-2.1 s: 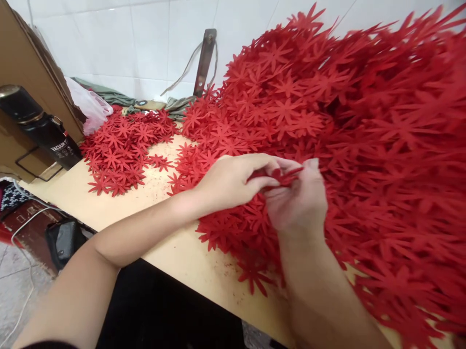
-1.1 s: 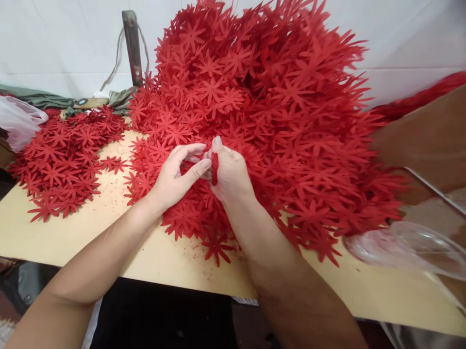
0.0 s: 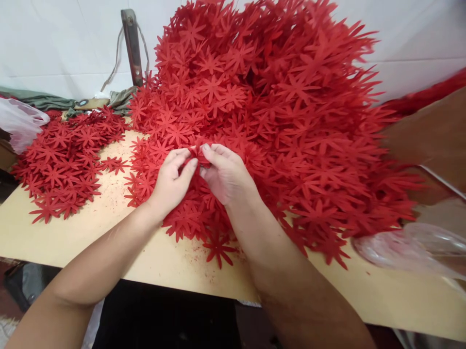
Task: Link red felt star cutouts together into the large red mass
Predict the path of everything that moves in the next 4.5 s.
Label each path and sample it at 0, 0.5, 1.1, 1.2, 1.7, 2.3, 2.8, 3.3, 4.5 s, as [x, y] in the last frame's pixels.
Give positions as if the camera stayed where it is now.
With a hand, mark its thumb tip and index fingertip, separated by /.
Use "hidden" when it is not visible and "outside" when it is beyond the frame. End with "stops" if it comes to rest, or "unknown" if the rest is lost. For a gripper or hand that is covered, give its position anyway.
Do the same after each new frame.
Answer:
stack of red felt star cutouts: [198, 155] [197, 149] [203, 149] [203, 150] [208, 147] [190, 154] [185, 150] [172, 148] [188, 156]
left hand: [200, 161]/[200, 154] [190, 152]/[189, 148] [192, 153]/[194, 148] [194, 154]/[195, 148] [203, 161]/[199, 150] [194, 153]/[189, 158] [187, 150]/[179, 155] [174, 146]/[165, 148] [201, 162]/[190, 158]
right hand: [198, 143]/[203, 149] [194, 147]/[200, 152] [204, 142]/[215, 163] [204, 143]/[214, 162] [209, 137]/[217, 159] [189, 155]/[192, 162] [186, 154]/[192, 164] [194, 150]/[210, 170] [196, 145]/[204, 167]

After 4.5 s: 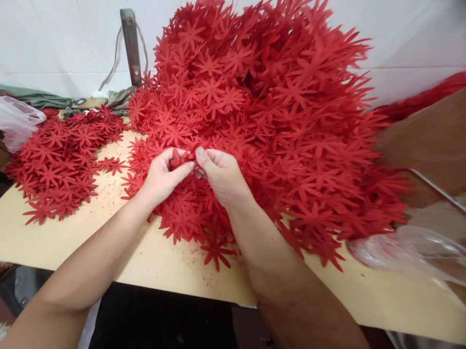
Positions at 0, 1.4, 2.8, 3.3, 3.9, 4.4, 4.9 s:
stack of red felt star cutouts: [186, 157] [177, 148] [177, 146] [189, 151] [190, 154] [186, 150] [181, 146]
left hand: [200, 164]/[188, 159] [177, 151]/[171, 157] [181, 148]/[170, 153] [193, 159]/[181, 157] [195, 159]/[186, 158] [191, 154]/[181, 157] [181, 149]/[172, 150]
right hand: [195, 146]/[202, 169] [200, 152]/[213, 152] [233, 135]/[239, 132] [184, 159]/[195, 157] [200, 145]/[212, 162] [187, 158]/[190, 158] [208, 146]/[220, 146]

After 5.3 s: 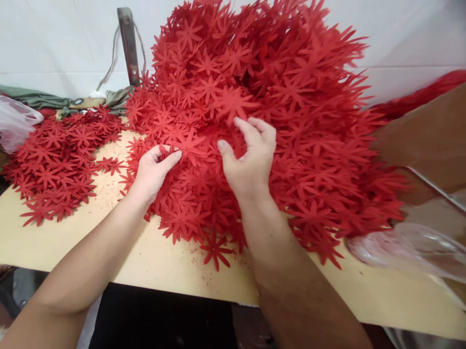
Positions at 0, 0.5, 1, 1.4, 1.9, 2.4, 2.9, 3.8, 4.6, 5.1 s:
stack of red felt star cutouts: [187, 146] [187, 155] [185, 152] [188, 155] [186, 158] [184, 149] [183, 153] [177, 147] [180, 158] [188, 158]
left hand: [188, 154]/[176, 153] [196, 163]/[185, 165] [189, 155]/[182, 153] [196, 160]/[188, 153] [196, 156]/[185, 160] [176, 150]/[170, 151] [185, 153]/[176, 143] [178, 149]/[169, 153] [177, 137]/[184, 155] [185, 152]/[191, 150]
right hand: [219, 139]/[231, 126] [187, 160]/[194, 159] [192, 149]/[205, 162] [208, 137]/[219, 163] [190, 151]/[193, 168] [188, 152]/[198, 162] [199, 142]/[218, 166] [227, 135]/[229, 135] [157, 182]/[168, 159] [182, 164]/[178, 153]

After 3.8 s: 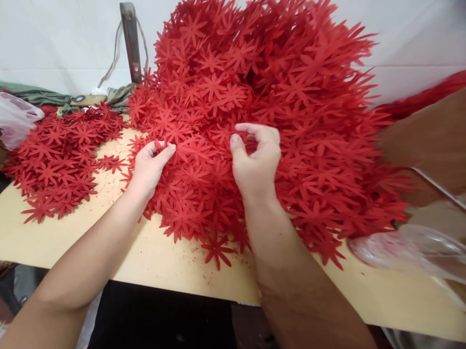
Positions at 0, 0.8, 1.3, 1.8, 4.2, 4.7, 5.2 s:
stack of red felt star cutouts: [179, 144] [183, 156] [190, 155] [191, 154] [197, 152] [194, 150] [174, 140]
left hand: [180, 147]/[171, 151] [179, 135]/[187, 153] [188, 150]/[194, 147] [187, 152]/[189, 147] [193, 156]/[184, 152] [188, 152]/[181, 150] [168, 144]/[161, 144]
right hand: [230, 133]/[232, 132] [159, 180]/[170, 156] [184, 162]/[180, 151] [184, 152]/[188, 160] unknown

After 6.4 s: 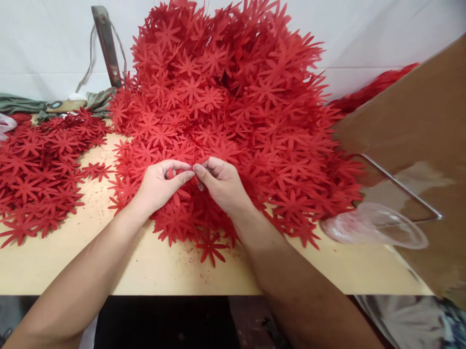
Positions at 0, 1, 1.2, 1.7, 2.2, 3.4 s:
stack of red felt star cutouts: [191, 167] [189, 158] [193, 160] [192, 165] [191, 156] [191, 167]
left hand: [195, 173]/[190, 172] [183, 161]/[180, 158] [186, 164]/[185, 159] [188, 166]/[183, 167] [185, 163]/[182, 152] [197, 176]/[195, 171]
right hand: [192, 165]/[198, 177] [199, 163]/[208, 151] [200, 160]/[208, 153] [195, 164]/[197, 156] [199, 160]/[206, 152] [192, 166]/[201, 157]

